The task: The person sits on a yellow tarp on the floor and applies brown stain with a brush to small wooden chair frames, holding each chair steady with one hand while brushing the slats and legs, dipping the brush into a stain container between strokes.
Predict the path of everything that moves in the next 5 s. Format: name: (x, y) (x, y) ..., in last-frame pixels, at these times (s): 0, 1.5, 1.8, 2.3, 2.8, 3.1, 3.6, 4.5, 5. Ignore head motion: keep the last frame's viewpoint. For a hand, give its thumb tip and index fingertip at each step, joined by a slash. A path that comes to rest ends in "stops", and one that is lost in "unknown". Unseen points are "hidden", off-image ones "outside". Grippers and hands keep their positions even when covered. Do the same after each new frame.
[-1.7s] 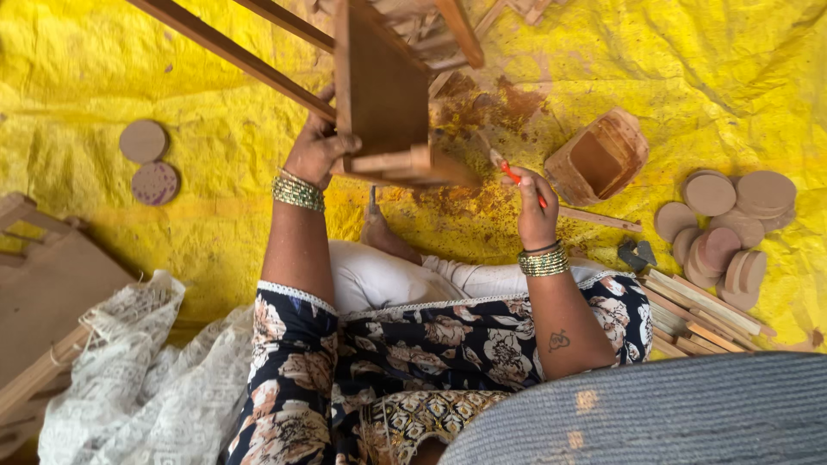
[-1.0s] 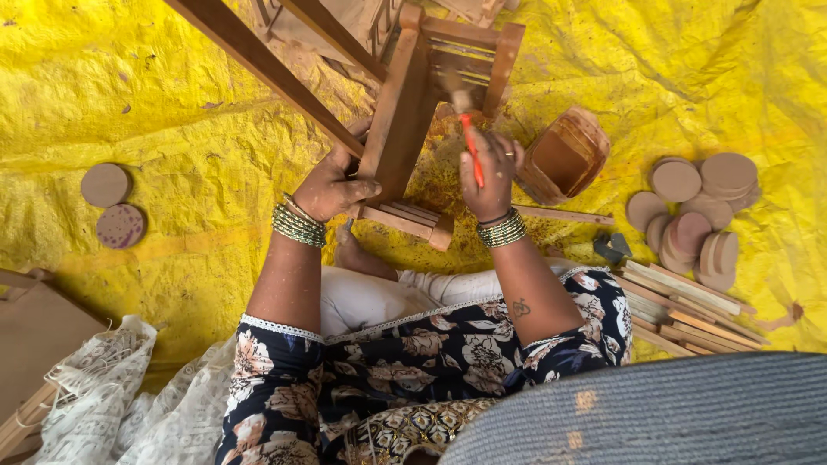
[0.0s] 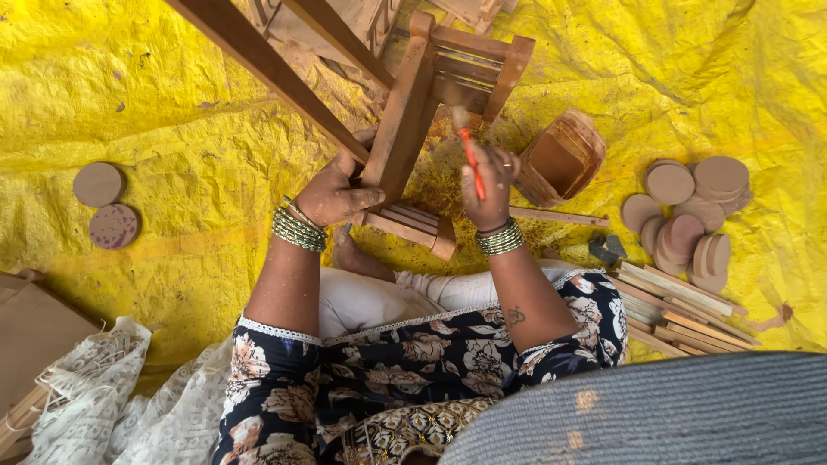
small wooden chair frame with long legs: (403, 119) (406, 120) (402, 121) (403, 133) (400, 152) (395, 171) (428, 162) (374, 177) (351, 190)
orange-handled paintbrush: (467, 142) (513, 136) (463, 145) (475, 167) (548, 299) (652, 382) (609, 395) (514, 169) (475, 165)
left hand: (378, 199)/(379, 132) (375, 199)/(376, 131) (374, 204)/(373, 133) (372, 209)/(369, 141) (380, 218)/(358, 178) (386, 235)/(355, 202) (418, 203)/(368, 153) (331, 146)/(264, 72) (306, 107)/(299, 89)
right hand: (466, 167)/(468, 143) (537, 145)/(522, 139) (488, 159)/(474, 146) (492, 164)/(484, 161) (602, 330)/(578, 307) (716, 435)/(691, 405) (659, 439)/(637, 402) (529, 196)/(527, 173) (483, 209)/(486, 185)

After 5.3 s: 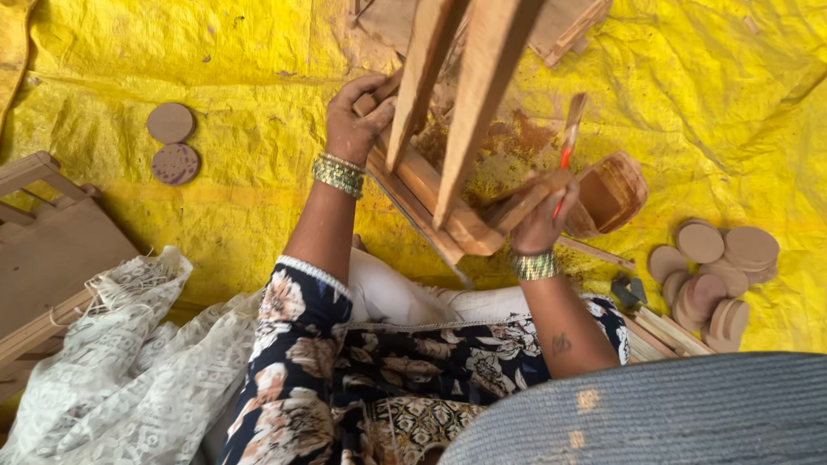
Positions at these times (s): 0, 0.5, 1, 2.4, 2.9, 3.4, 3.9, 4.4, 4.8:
small wooden chair frame with long legs: (433, 174) (465, 140) (472, 134) stops
orange-handled paintbrush: (567, 150) (575, 104) (618, 147) (616, 215) (646, 204) (624, 204) (621, 205) (632, 206) (629, 203)
left hand: (391, 100)/(380, 81) (403, 105)/(387, 77) (416, 111)/(394, 75) (427, 127)/(400, 95) stops
right hand: (562, 187)/(558, 168) (596, 120)/(581, 97) (626, 209)/(638, 170) (621, 191)/(631, 203) (650, 189)/(654, 202) (636, 192)/(632, 203) (637, 192)/(630, 201) (640, 194)/(637, 204) (630, 195)/(626, 196)

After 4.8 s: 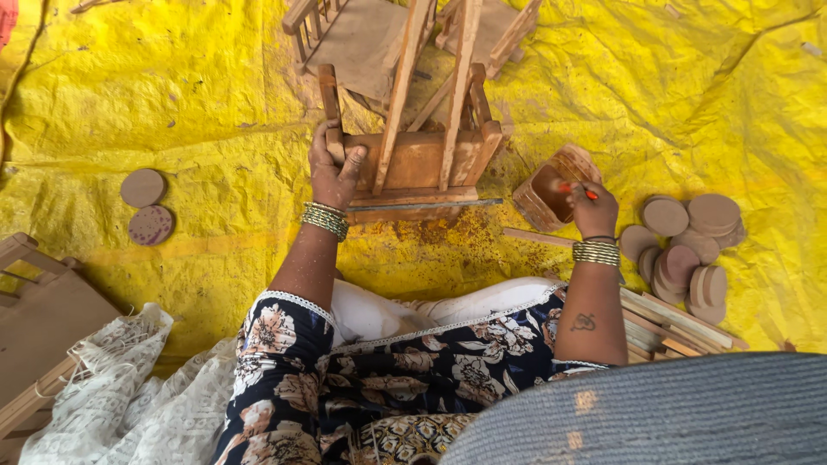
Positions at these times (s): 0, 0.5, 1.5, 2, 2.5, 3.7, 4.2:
small wooden chair frame with long legs: (413, 150) (411, 149) (397, 161) stops
orange-handled paintbrush: (575, 189) (573, 205) (441, 158) (423, 66) (447, 96) (448, 139) (441, 210)
left hand: (366, 147)/(334, 121) (363, 148)/(334, 122) (348, 166)/(324, 134) stops
right hand: (574, 181)/(571, 183) (565, 194)/(566, 191) (451, 206)/(453, 179) (431, 137)/(430, 99) (452, 156)/(452, 117) (447, 184)/(447, 163) (444, 235)/(448, 220)

